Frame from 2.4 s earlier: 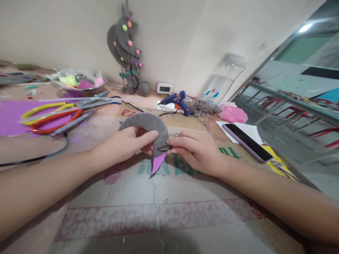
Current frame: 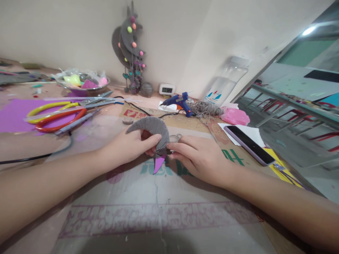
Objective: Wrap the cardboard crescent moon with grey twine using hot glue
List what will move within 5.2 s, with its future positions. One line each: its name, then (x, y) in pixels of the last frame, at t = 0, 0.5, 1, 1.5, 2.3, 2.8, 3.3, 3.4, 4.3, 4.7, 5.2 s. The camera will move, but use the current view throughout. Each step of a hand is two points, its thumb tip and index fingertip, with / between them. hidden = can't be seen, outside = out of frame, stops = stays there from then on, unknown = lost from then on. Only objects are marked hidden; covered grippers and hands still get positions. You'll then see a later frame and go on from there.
twine-wrapped crescent moon: (159, 128) (159, 129) (159, 129) (159, 126) (155, 118) (152, 114) (153, 113) (151, 112) (153, 114) stops
pink utility knife: (166, 152) (166, 153) (166, 153) (180, 139) (174, 109) (170, 116) (173, 118) stops
blue hot glue gun: (180, 102) (180, 102) (180, 102) (180, 102) (180, 102) (180, 102) (180, 102) (180, 102) (180, 101) (188, 93) (209, 118)
left hand: (163, 136)/(154, 151) (162, 136)/(156, 152) (162, 135)/(156, 151) (162, 132)/(154, 148) (156, 119)/(155, 134) (150, 115)/(147, 131) (148, 115)/(146, 130) (147, 113)/(145, 130) (149, 115)/(147, 131) stops
right hand: (173, 155)/(169, 148) (175, 156)/(170, 149) (177, 155)/(171, 150) (181, 141)/(175, 134) (180, 117)/(172, 108) (171, 127)/(163, 123) (170, 139)/(169, 142) (169, 143)/(169, 145) (178, 108)/(180, 105) (182, 99)/(182, 103) (196, 125)/(192, 127)

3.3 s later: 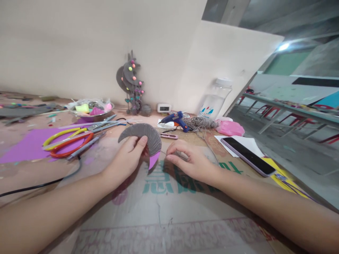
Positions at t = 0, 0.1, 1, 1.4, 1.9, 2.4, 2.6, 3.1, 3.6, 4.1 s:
blue hot glue gun: (176, 119) (176, 119) (176, 119) (182, 112) (200, 136) (186, 154) (185, 156) (193, 146) (191, 155) (189, 156)
left hand: (147, 137)/(145, 150) (146, 135)/(145, 150) (148, 136)/(147, 151) (148, 137)/(147, 151) (149, 138)/(147, 151) (152, 138)/(145, 148) (154, 140)/(146, 148) stops
right hand: (167, 157)/(167, 160) (167, 161)/(167, 162) (174, 125)/(176, 121) (177, 117)/(177, 120) (189, 142)/(187, 144) (184, 169)/(169, 162) (183, 171)/(169, 166) (185, 157)/(175, 153) (180, 165)/(186, 163) (178, 164)/(187, 163)

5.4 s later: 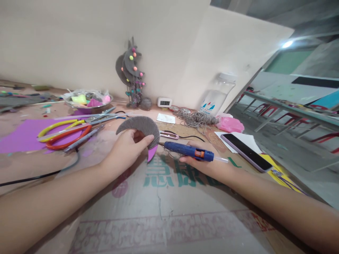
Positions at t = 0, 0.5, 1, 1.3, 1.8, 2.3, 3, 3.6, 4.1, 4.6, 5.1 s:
twine-wrapped crescent moon: (149, 126) (149, 126) (150, 128) (151, 128) (151, 128) (153, 129) (156, 133) (161, 129) stops
blue hot glue gun: (190, 151) (189, 150) (207, 121) (181, 110) (181, 114) stops
left hand: (154, 134)/(149, 141) (154, 134)/(149, 142) (155, 135)/(150, 141) (156, 135)/(150, 142) (155, 134)/(149, 142) (157, 138)/(154, 144) (160, 144)/(154, 149) (162, 159)/(165, 145) (159, 156)/(164, 146) (159, 156)/(163, 145) (164, 161)/(165, 144)
right hand: (179, 158)/(187, 158) (179, 156)/(184, 155) (195, 123)/(191, 131) (178, 115)/(179, 114) (186, 118)/(189, 111) (165, 151)/(168, 147) (167, 147)/(162, 150) (169, 142)/(170, 149) (167, 145)/(170, 152) stops

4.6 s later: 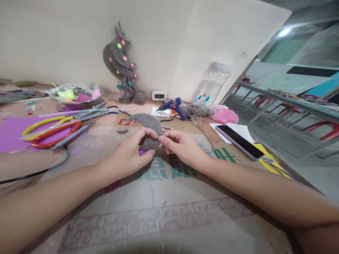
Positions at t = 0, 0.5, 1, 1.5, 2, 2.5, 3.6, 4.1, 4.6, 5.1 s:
twine-wrapped crescent moon: (152, 124) (152, 124) (152, 126) (151, 125) (152, 133) (152, 147) stops
blue hot glue gun: (174, 107) (174, 107) (174, 107) (174, 107) (174, 107) (174, 104) (174, 126) (173, 125) (176, 123) (173, 126)
left hand: (152, 149)/(156, 138) (157, 154)/(158, 137) (151, 137)/(150, 135) (151, 134)/(147, 131) (150, 139)/(149, 136) (150, 133)/(147, 141) (150, 129)/(150, 134) (152, 132)/(150, 138) stops
right hand: (159, 138)/(165, 148) (160, 136)/(164, 146) (160, 138)/(160, 145) (154, 148)/(153, 149) (179, 118)/(178, 118) (175, 111)/(176, 109) (170, 136)/(171, 137) (170, 135)/(173, 139) (172, 133)/(175, 141) (170, 135)/(173, 139)

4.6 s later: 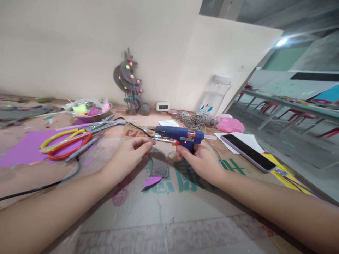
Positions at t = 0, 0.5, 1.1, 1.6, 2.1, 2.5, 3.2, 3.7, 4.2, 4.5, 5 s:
blue hot glue gun: (181, 135) (178, 138) (182, 137) (183, 134) (177, 137) (177, 138) (181, 135) (177, 138) (182, 134) (182, 133) (187, 128)
left hand: (157, 145)/(155, 148) (158, 144)/(155, 149) (159, 144)/(157, 148) (155, 141)/(154, 144) (158, 143)/(157, 146) (157, 142)/(154, 152) (156, 143)/(154, 146) (158, 143)/(156, 145) (156, 141)/(152, 149) (154, 139)/(151, 147) (157, 143)/(151, 151)
right hand: (177, 145)/(180, 153) (175, 147)/(178, 151) (177, 146)/(180, 155) (179, 144)/(179, 152) (176, 149)/(176, 156) (176, 150)/(176, 158) (180, 145)/(179, 154) (176, 150)/(175, 157) (181, 145)/(180, 152) (181, 144)/(180, 151) (185, 136)/(183, 144)

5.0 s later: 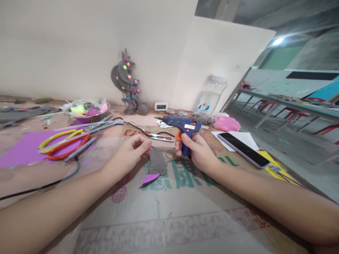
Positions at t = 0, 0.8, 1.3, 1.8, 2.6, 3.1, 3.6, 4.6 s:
twine-wrapped crescent moon: (156, 157) (156, 157) (156, 157) (156, 157) (156, 157) (156, 157) (156, 157) (155, 148)
blue hot glue gun: (184, 126) (174, 136) (174, 135) (173, 135) (173, 136) (180, 131) (187, 123) (194, 119)
right hand: (182, 134)/(180, 142) (173, 147)/(174, 155) (174, 145)/(173, 151) (174, 146)/(174, 151) (174, 147)/(174, 151) (179, 141)/(177, 146) (186, 129)/(184, 138) (183, 128)/(184, 133)

